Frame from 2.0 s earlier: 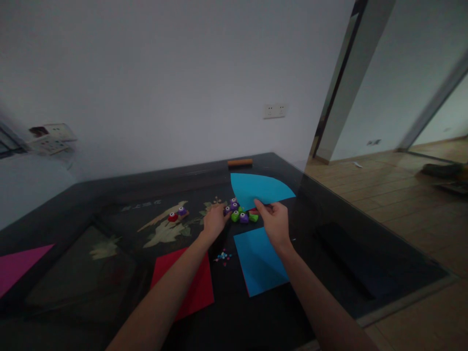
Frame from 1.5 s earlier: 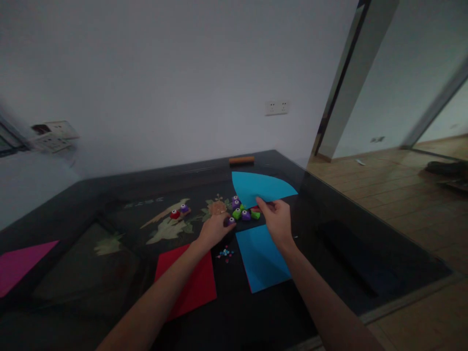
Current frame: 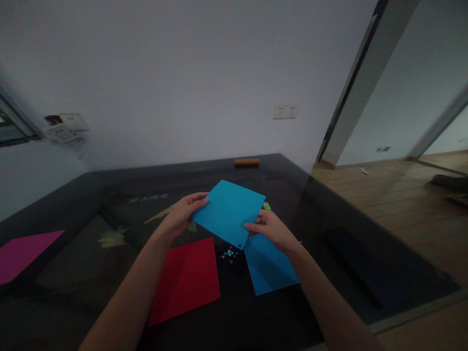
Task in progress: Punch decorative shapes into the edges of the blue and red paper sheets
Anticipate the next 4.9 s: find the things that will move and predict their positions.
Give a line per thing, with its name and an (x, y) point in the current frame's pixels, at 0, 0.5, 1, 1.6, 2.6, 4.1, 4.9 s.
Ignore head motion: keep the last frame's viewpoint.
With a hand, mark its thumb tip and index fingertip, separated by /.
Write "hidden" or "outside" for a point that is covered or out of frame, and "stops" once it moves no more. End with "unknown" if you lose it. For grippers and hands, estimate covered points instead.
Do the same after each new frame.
blue paper sheet: (230, 212) (231, 204) (239, 201) (271, 242) (273, 258) stops
left hand: (209, 198)/(212, 195) (210, 203)/(209, 201) (215, 203)/(212, 197) (250, 245)/(251, 247) (252, 259)/(252, 254) (262, 292)/(272, 277) (265, 295)/(270, 271)
right hand: (242, 225)/(242, 220) (249, 214)/(251, 210) (263, 205)/(263, 204) (292, 238)/(291, 230) (296, 250)/(292, 236) (284, 229)/(279, 225) (285, 222)/(291, 225)

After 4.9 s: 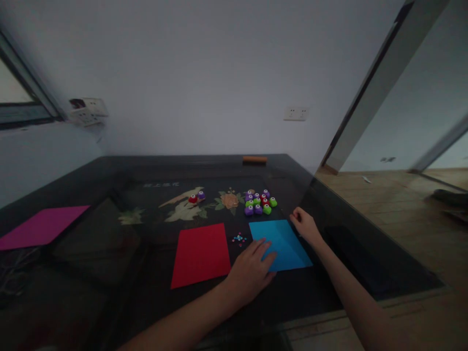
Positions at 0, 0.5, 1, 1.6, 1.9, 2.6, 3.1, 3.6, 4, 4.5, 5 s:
red paper sheet: (202, 253) (202, 253) (202, 253) (202, 253) (200, 247) (197, 237) (199, 238) (198, 227) (200, 221) (193, 214) (173, 201)
left hand: (271, 273)/(277, 255) (186, 224)/(193, 221) (191, 243)/(190, 227) (187, 237)/(189, 231) (186, 229)/(186, 230) (184, 220)/(183, 220) (185, 222)/(184, 225) (181, 214)/(183, 215) (193, 231)/(193, 235) (189, 225)/(190, 227) (176, 215)/(177, 213)
right hand: (290, 216)/(296, 219) (245, 212)/(248, 217) (209, 249)/(214, 223) (212, 248)/(214, 225) (219, 227)/(218, 219) (218, 216)/(218, 215) (218, 223)/(218, 223) (217, 224)/(220, 226) (219, 218)/(221, 221) (222, 214)/(220, 220) (223, 213)/(220, 219)

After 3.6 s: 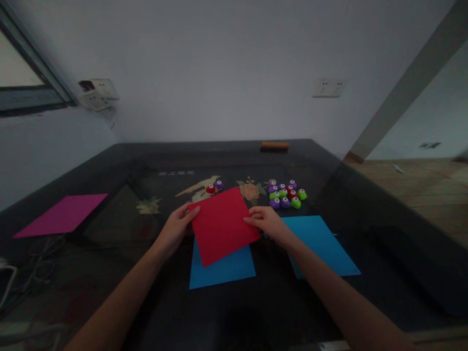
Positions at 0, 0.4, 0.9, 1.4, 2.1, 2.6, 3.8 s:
red paper sheet: (223, 224) (225, 218) (216, 209) (194, 193) (180, 189) (178, 187) (228, 207)
red craft punch: (211, 189) (211, 189) hidden hidden hidden (213, 189) (277, 217)
left hand: (201, 208)/(203, 207) (216, 226)/(215, 230) (211, 220)/(212, 221) (195, 208)/(196, 206) (185, 202)/(185, 200) (183, 201)/(185, 198) (225, 220)/(225, 216)
right hand: (242, 220)/(245, 222) (245, 214)/(246, 216) (248, 208)/(246, 216) (248, 207)/(245, 213) (213, 194)/(214, 185) (207, 196)/(208, 191) (279, 213)/(272, 203)

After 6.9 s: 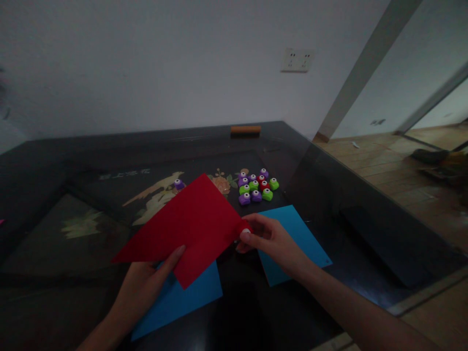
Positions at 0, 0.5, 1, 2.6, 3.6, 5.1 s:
left hand: (180, 245)/(179, 236) (180, 245)/(181, 238) (180, 246)/(181, 241) (181, 245)/(180, 242) (182, 248)/(182, 246) unknown

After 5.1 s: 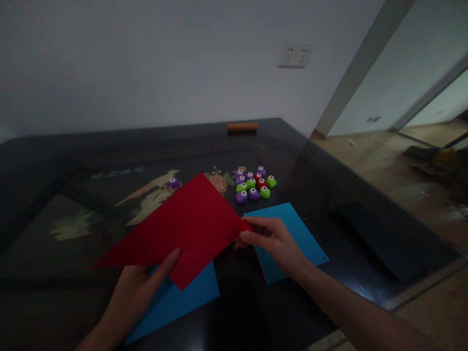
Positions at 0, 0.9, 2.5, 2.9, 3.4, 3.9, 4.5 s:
red paper sheet: hidden (185, 227) (177, 226) (180, 232) (183, 240) (186, 250) (192, 300)
red craft punch: (244, 229) (242, 229) (242, 227) (242, 226) (243, 227) (244, 236) (256, 261)
right hand: (239, 235)/(233, 232) (237, 237)/(230, 230) (239, 233)/(234, 220) (240, 233)/(237, 221) (236, 241)/(242, 221) (237, 254)/(252, 226) (251, 272)/(248, 258)

